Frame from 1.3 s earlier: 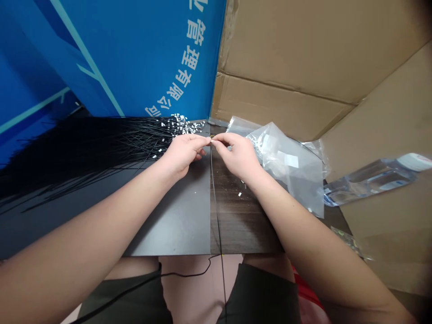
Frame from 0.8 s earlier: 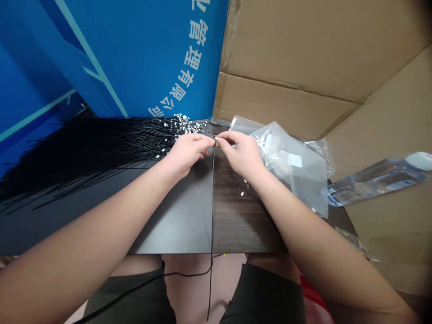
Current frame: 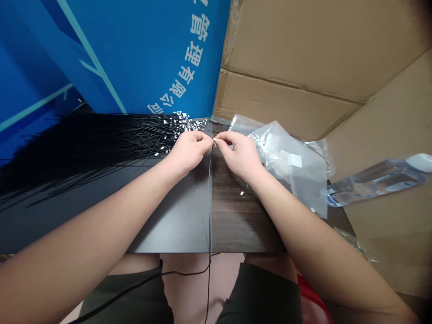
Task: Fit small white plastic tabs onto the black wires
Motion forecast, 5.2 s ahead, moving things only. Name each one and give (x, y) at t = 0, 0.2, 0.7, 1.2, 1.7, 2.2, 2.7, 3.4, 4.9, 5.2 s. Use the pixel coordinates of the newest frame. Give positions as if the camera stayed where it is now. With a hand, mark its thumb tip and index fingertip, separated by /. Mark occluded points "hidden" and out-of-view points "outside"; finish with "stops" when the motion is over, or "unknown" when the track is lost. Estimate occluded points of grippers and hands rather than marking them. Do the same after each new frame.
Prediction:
thin black wire: (209, 232) (208, 232) (191, 226) (188, 224) (169, 232) (170, 230) (185, 221) (136, 104) hidden hidden
thin black wire: hidden hidden hidden hidden hidden hidden hidden hidden (270, 32) (334, 194)
small white plastic tab: (214, 141) (214, 142) (213, 142) (216, 141) (215, 142) (214, 142) (214, 143) (190, 90) hidden hidden
left hand: (213, 145)/(210, 150) (214, 145)/(210, 150) (213, 145)/(207, 151) (215, 143)/(212, 148) (218, 144)/(212, 151) (216, 146)/(208, 152) (216, 146)/(209, 151) (190, 100)/(186, 96) (223, 157)/(225, 156) (229, 159)/(228, 157)
right hand: (218, 141)/(213, 145) (218, 142)/(212, 145) (218, 142)/(212, 146) (220, 139)/(214, 143) (219, 140)/(214, 146) (219, 142)/(214, 146) (219, 142)/(213, 145) (254, 113)/(251, 118) outside outside/(324, 76)

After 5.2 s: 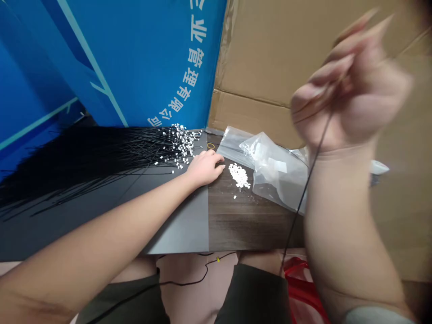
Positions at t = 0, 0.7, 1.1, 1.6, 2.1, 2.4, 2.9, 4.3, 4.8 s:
thin black wire: (304, 193) (258, 212) (235, 187) (238, 191) (235, 191) (234, 191) (232, 191) (239, 199) (239, 201)
left hand: (223, 167)/(223, 165) (221, 153)/(215, 155) (215, 146)/(209, 148) (218, 149)/(208, 148) (216, 145)/(212, 150) (217, 149)/(212, 155) (205, 144)/(203, 147) (205, 146)/(205, 148) (206, 149)/(201, 151)
right hand: (347, 40)/(289, 107) (229, 132)/(232, 137) (215, 147)/(219, 146) (213, 150)/(213, 152) (218, 149)/(217, 151) (216, 150)/(214, 153) (213, 150)/(209, 146) (207, 154)/(213, 157) (206, 157)/(209, 159)

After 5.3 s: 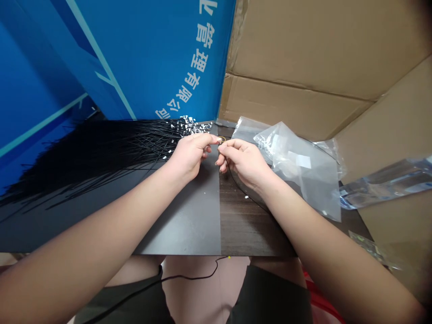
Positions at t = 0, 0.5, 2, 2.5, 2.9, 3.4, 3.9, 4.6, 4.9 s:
left hand: (218, 141)/(217, 142) (218, 141)/(222, 141) (222, 142)/(221, 143) (227, 139)/(223, 144) stops
right hand: (218, 148)/(220, 151) (219, 148)/(222, 151) (226, 141)/(226, 144) (229, 142)/(228, 146) (228, 139)/(230, 144) (220, 149)/(221, 153) (220, 149)/(221, 153) (223, 150)/(223, 153) (223, 148)/(224, 150)

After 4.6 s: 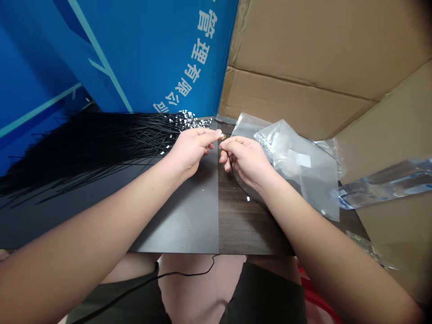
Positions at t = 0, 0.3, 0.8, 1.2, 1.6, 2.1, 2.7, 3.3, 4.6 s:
right hand: (222, 146)/(223, 150) (223, 144)/(224, 147) (221, 143)/(222, 147) (222, 141)/(225, 147) (220, 142)/(224, 146) (220, 141)/(223, 145) (223, 143)/(224, 146) (223, 141)/(226, 145) (219, 137)/(222, 149)

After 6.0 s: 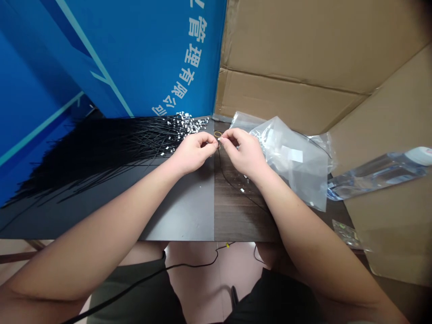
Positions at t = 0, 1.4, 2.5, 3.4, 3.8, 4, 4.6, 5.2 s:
thin black wire: (251, 200) (251, 200) (250, 200) (251, 198) (253, 198) (253, 198) (263, 213) (263, 213)
left hand: (218, 146)/(216, 150) (215, 146)/(214, 151) (220, 145)/(216, 151) (223, 145)/(218, 149) (221, 143)/(216, 147) (223, 144)/(216, 149) (217, 138)/(210, 145) (216, 232)/(214, 238)
right hand: (223, 140)/(223, 144) (223, 143)/(222, 146) (223, 141)/(221, 145) (224, 140)/(223, 145) (224, 141)/(222, 146) (224, 140)/(222, 145) (245, 116)/(245, 119) (210, 164)/(221, 157)

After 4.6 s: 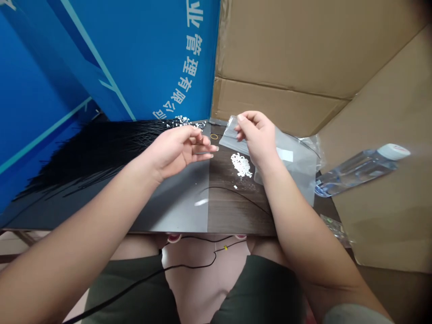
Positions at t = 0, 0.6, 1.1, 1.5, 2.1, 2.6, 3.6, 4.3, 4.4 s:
thin black wire: (250, 201) (250, 201) (246, 197) (237, 199) (244, 209) (240, 212) (131, 188) hidden hidden
small white plastic tab: (201, 202) (201, 202) (198, 157) (193, 156) (208, 166) (195, 168) hidden hidden hidden
left hand: (209, 137)/(204, 144) (208, 220)/(206, 227) (206, 174)/(201, 168) (202, 172)/(198, 170) (201, 178)/(197, 177) (203, 182)/(198, 179) (168, 126)/(168, 120) (217, 151)/(218, 152) (217, 147)/(218, 153)
right hand: (236, 118)/(235, 122) (205, 163)/(216, 157) (211, 171)/(208, 165) (213, 171)/(207, 162) (213, 172)/(221, 168) (214, 172)/(216, 174) (238, 157)/(238, 156) (229, 147)/(230, 149) (221, 147)/(222, 150)

